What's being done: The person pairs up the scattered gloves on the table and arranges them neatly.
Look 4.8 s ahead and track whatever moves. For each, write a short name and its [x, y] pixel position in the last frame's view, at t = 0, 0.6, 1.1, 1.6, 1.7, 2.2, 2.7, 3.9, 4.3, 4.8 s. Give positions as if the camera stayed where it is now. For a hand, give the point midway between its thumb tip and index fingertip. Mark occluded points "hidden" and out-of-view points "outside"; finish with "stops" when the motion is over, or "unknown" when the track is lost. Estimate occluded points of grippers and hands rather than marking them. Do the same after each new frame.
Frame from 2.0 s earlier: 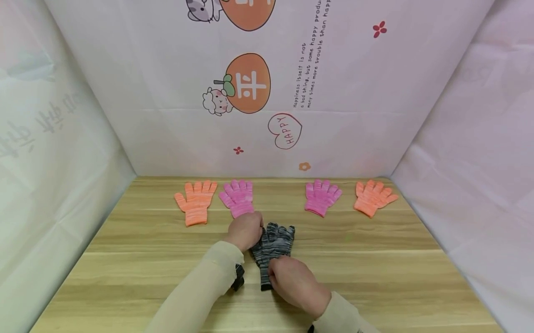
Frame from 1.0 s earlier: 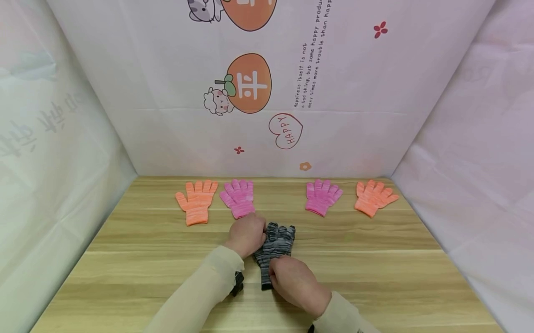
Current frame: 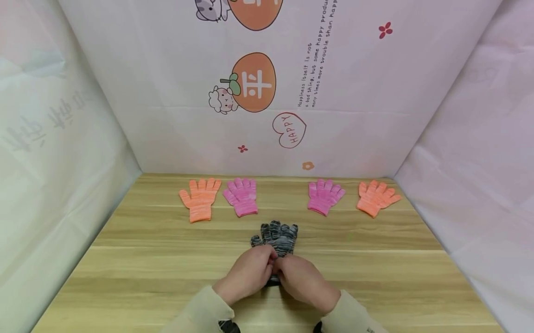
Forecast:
left hand: [280, 262] [282, 276] [284, 279] [286, 284] stops
right hand: [283, 275] [293, 261] [305, 229] [300, 234] [301, 233] [303, 228] [307, 232] [289, 224] stops

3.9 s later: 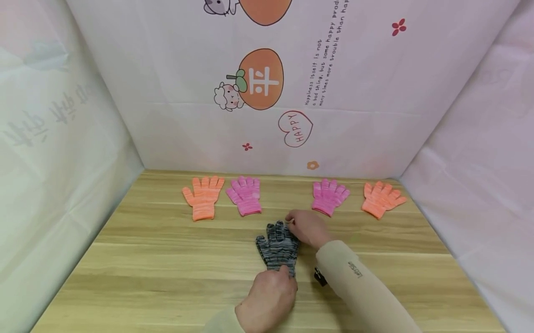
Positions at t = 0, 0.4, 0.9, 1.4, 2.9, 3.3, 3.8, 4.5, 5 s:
left hand: [291, 288] [291, 288] [290, 289] [290, 289] [292, 290] [289, 287] [280, 274] [267, 238] [267, 238]
right hand: [293, 224] [297, 225] [296, 226] [295, 229] [291, 232] [287, 262] [286, 271] stops

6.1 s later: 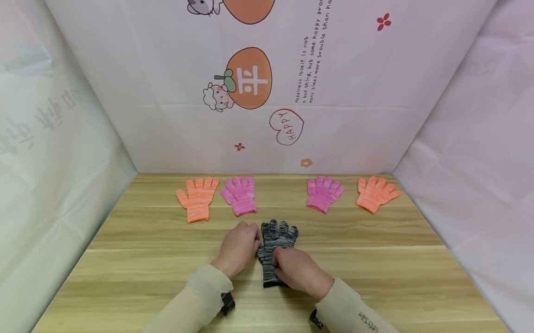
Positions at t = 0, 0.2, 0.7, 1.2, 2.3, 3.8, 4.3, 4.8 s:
left hand: [264, 242] [266, 246] [266, 244] [272, 222] [268, 223] [275, 232] [276, 232] [269, 221]

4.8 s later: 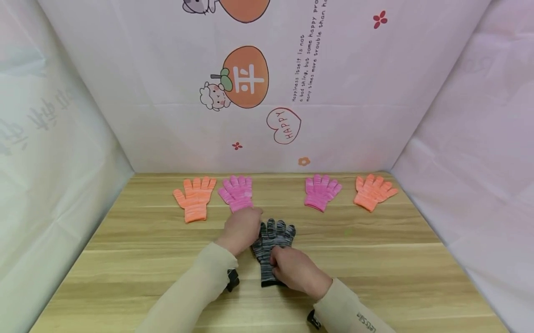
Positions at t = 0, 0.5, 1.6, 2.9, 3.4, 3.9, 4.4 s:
left hand: [266, 221] [281, 261] [288, 281] [293, 246] stops
right hand: [279, 268] [280, 267] [297, 227] [298, 231] [302, 234] stops

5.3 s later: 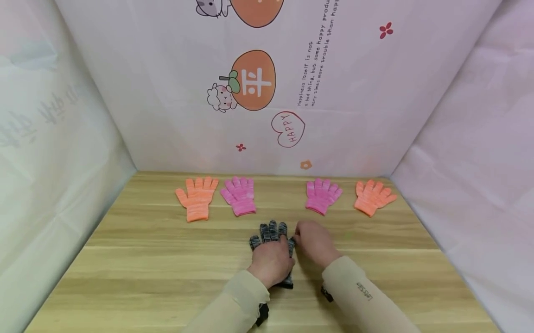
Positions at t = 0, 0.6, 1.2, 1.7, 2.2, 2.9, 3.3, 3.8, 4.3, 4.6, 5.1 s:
left hand: [292, 248] [293, 249] [293, 249] [293, 248] [294, 249] [293, 249] [290, 256] [257, 235] [262, 239] [261, 238] [259, 236]
right hand: [302, 237] [304, 226] [300, 230] [302, 233] [304, 233] [301, 233] [298, 233] [280, 258] [277, 263] stops

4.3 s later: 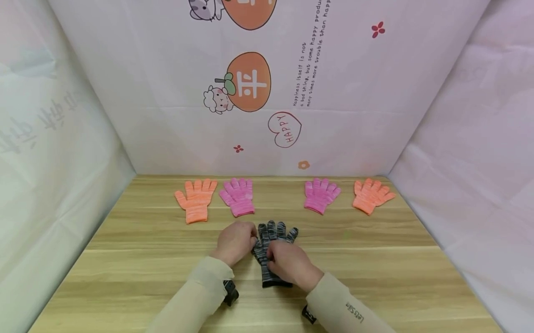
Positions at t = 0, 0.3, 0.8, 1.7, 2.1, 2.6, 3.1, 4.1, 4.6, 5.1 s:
left hand: [260, 239] [260, 238] [257, 236] [260, 245] [259, 245] [258, 248] [257, 246] [195, 211] unknown

